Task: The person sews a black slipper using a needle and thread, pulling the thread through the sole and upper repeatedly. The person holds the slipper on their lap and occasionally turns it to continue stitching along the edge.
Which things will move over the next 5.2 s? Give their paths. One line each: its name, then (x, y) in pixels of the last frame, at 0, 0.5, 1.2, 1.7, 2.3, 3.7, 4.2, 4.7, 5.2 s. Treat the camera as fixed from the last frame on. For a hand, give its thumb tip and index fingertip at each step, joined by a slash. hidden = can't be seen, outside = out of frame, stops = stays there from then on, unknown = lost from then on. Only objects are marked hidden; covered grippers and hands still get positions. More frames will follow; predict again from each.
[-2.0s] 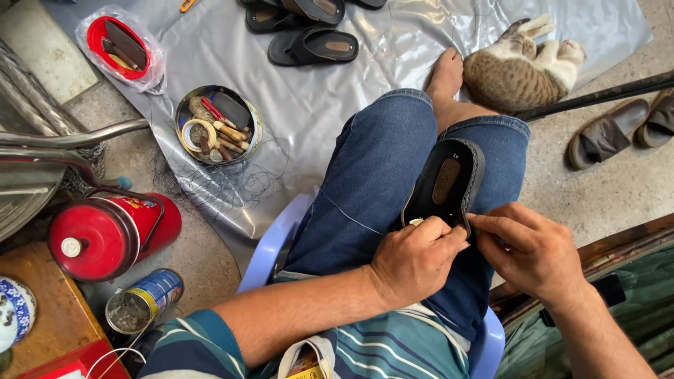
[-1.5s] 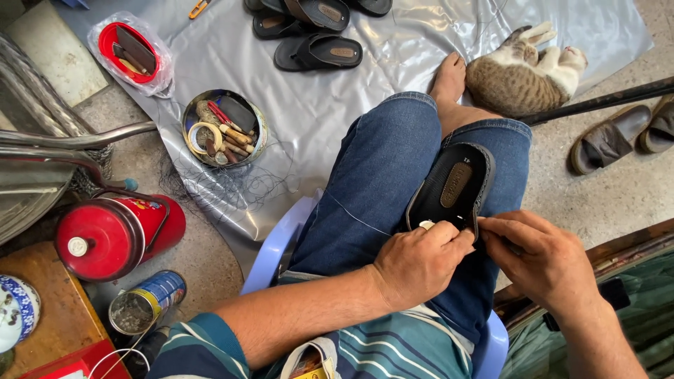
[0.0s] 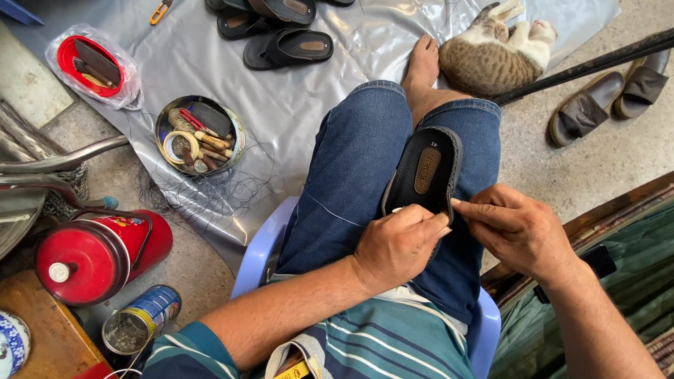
black slipper with stitched edge: (423, 187) (425, 199) (426, 203) (426, 201) (429, 202) (438, 200) (435, 204) (435, 207) (427, 204)
wooden-handled stitching awl: (453, 205) (450, 207) (454, 209) (455, 206) (453, 207) (476, 236) (502, 234) (498, 237) (496, 220)
thin sewing thread: (337, 215) (329, 204) (378, 208) (421, 212) hidden (457, 223) (448, 236) (458, 228) (429, 196)
left hand: (445, 230)/(447, 218) (428, 228)/(433, 213) (409, 235)/(418, 212) (406, 222)/(412, 223) (421, 215)/(431, 194) (444, 223)/(449, 216) (432, 232)/(439, 228) (418, 209)/(431, 190) (387, 188)/(393, 213)
right hand: (470, 221)/(453, 205) (459, 219)/(454, 206) (461, 225)/(451, 207) (463, 224)/(452, 206) (462, 220)/(454, 208) (460, 236)/(454, 231) (481, 233)/(474, 233) (480, 227)/(484, 204) (464, 207)/(465, 207)

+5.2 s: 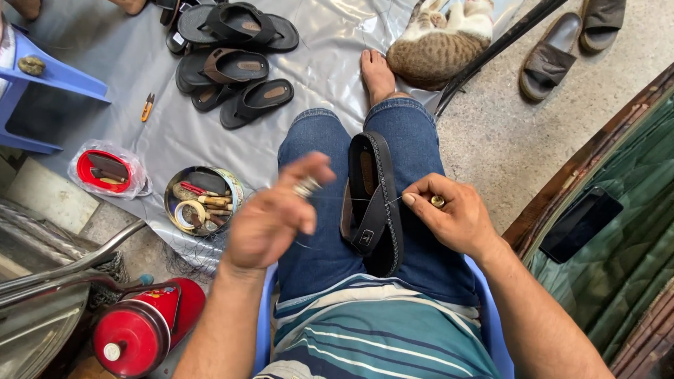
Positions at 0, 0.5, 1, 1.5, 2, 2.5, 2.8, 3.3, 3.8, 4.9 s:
wooden-handled stitching awl: (436, 200) (435, 199) (459, 170) (399, 204) (393, 195) (387, 198) (389, 199) (393, 197) (401, 194) (409, 202)
thin sewing thread: (356, 199) (392, 200) (407, 191) (347, 199) (289, 207) (290, 214) (314, 213) (355, 210) (398, 207) (389, 200)
left hand: (299, 205)/(314, 224) (362, 208)/(368, 187) (297, 187)/(309, 182) (371, 221)/(366, 172) (374, 209)/(372, 212) (382, 212)/(382, 202) (353, 213)/(361, 207) (363, 200)/(369, 190) (357, 202)/(383, 185) (380, 218)/(384, 211)
right hand: (405, 197)/(406, 196) (403, 195)/(399, 193) (438, 178)/(433, 161) (415, 211)/(390, 198) (413, 203)/(386, 192) (400, 205)/(393, 202) (394, 208)/(391, 198) (398, 205)/(393, 193) (433, 207)/(402, 181) (401, 212)/(406, 207)

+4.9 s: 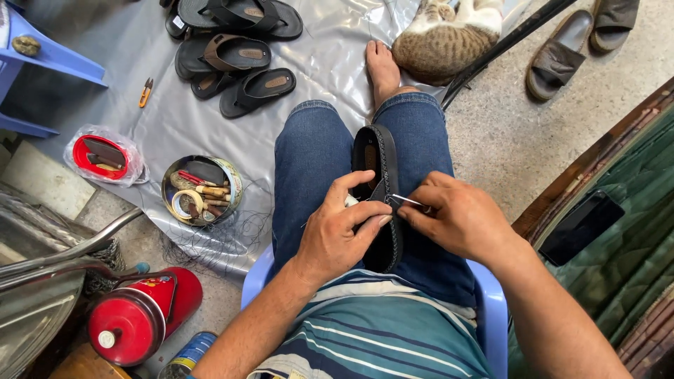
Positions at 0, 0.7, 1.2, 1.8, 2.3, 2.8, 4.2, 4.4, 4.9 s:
black slipper with stitched edge: (377, 196) (377, 200) (377, 200) (377, 195) (372, 201) (374, 201) (366, 181) (367, 179) (371, 186)
wooden-handled stitching awl: (413, 203) (424, 194) (431, 195) (434, 197) (496, 200) (392, 195) stops
thin sewing thread: (392, 200) (402, 216) (353, 205) (389, 191) (411, 227) (406, 228) (281, 235) stops
left hand: (382, 218)/(387, 211) (345, 216)/(353, 210) (310, 168)/(337, 170) (360, 191)/(374, 175) (227, 192)/(221, 195) (375, 215)/(368, 199) (382, 209)/(377, 202) (385, 208)/(380, 199) (385, 217)/(381, 200)
right hand: (404, 213)/(409, 207) (404, 195)/(403, 189) (402, 192)/(399, 189) (398, 197)/(400, 188) (483, 209)/(474, 174) (420, 206)/(391, 193) (404, 197)/(389, 187) (401, 192)/(395, 187) (401, 198)/(398, 187)

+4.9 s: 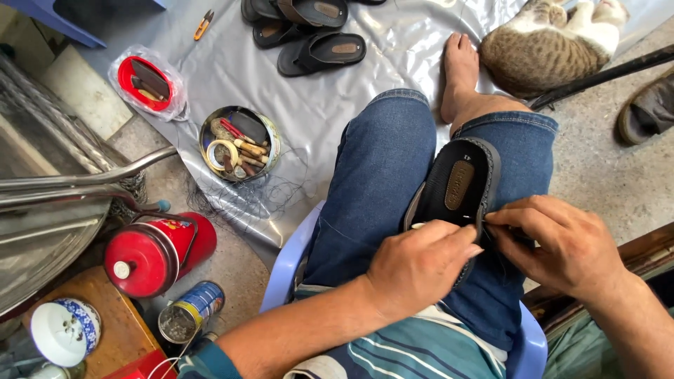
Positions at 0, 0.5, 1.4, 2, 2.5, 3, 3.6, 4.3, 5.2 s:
black slipper with stitched edge: (455, 205) (457, 218) (459, 221) (469, 224) (470, 228) (467, 230) (464, 227) (464, 227) (460, 221)
wooden-handled stitching awl: (485, 221) (488, 221) (557, 221) (536, 261) (534, 257) (605, 247) (534, 237) (550, 219) (483, 219)
thin sewing thread: (342, 234) (447, 224) (500, 267) (491, 242) (482, 252) (519, 236) (458, 222) (503, 228) (365, 201)
left hand: (475, 250)/(473, 229) (421, 230)/(426, 231) (448, 223)/(488, 205) (479, 236)/(489, 229) (465, 251)/(476, 250) (440, 231)/(448, 208) (430, 223)/(454, 200) (330, 159)/(329, 170) (464, 238)/(457, 229)
right hand: (493, 230)/(493, 217) (499, 241)/(487, 219) (578, 259)/(548, 205) (500, 254)/(497, 232) (500, 260)/(500, 265) (605, 226)/(621, 212) (499, 227)/(500, 226) (569, 247)/(546, 207) (508, 240)/(482, 214)

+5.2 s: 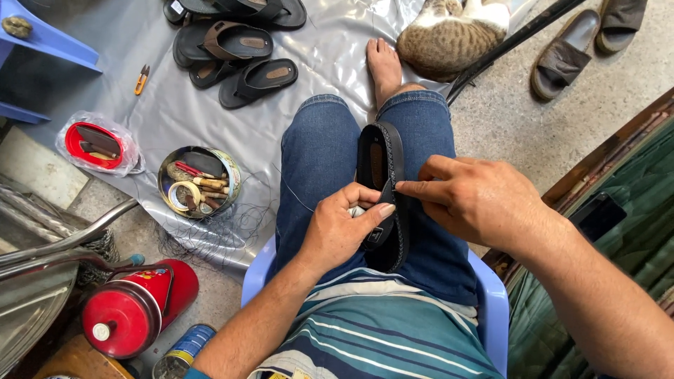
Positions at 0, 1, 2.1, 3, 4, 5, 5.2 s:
black slipper with stitched edge: (382, 196) (384, 195) (387, 195) (383, 197) (381, 192) (384, 228) (380, 223)
wooden-handled stitching awl: (399, 189) (399, 188) (436, 216) hidden (445, 188) (496, 217) (416, 226)
thin sewing thread: (297, 198) hidden (415, 191) hidden (397, 186) (427, 237) (289, 222)
left hand: (389, 210)/(383, 204) (373, 203)/(380, 199) (399, 197)/(402, 190) (384, 210)/(392, 201) (366, 203)/(378, 180) (389, 249)/(384, 203) (386, 240)/(382, 220)
right hand: (423, 202)/(398, 185) (411, 202)/(399, 188) (443, 224)/(420, 182) (532, 133)/(528, 119) (413, 185)/(407, 179) (508, 247)/(488, 207) (444, 249)/(417, 225)

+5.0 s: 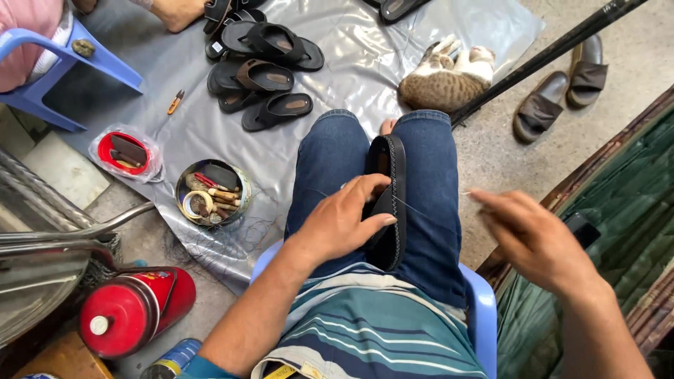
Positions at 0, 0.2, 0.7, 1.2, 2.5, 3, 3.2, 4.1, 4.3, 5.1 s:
black slipper with stitched edge: (386, 202) (383, 201) (384, 182) (384, 185) (375, 168) (376, 171) (377, 178) (377, 185) (374, 183) (377, 174)
wooden-handled stitching awl: (476, 198) (413, 199) (402, 175) (400, 178) (396, 177) (399, 177) (395, 172) (397, 178) (427, 165) (408, 179)
thin sewing thread: (421, 213) (308, 196) (305, 197) (306, 199) (307, 200) (302, 205) (368, 187) (399, 188) (407, 188) (392, 177)
left hand: (389, 220)/(387, 183) (387, 214)/(384, 201) (386, 192)/(385, 189) (387, 192)/(386, 190) (388, 189)/(385, 174) (383, 195)/(382, 180) (348, 198)/(353, 197) (363, 185)/(392, 157) (365, 178)/(389, 163) (383, 189)/(387, 181)
right hand: (486, 222)/(470, 191) (434, 217)/(413, 198) (427, 185)/(402, 174) (424, 185)/(400, 176) (406, 181)/(401, 173) (406, 184)/(402, 174) (405, 182)/(400, 170) (423, 193)/(402, 170) (453, 183)/(427, 160) (397, 188)/(399, 186)

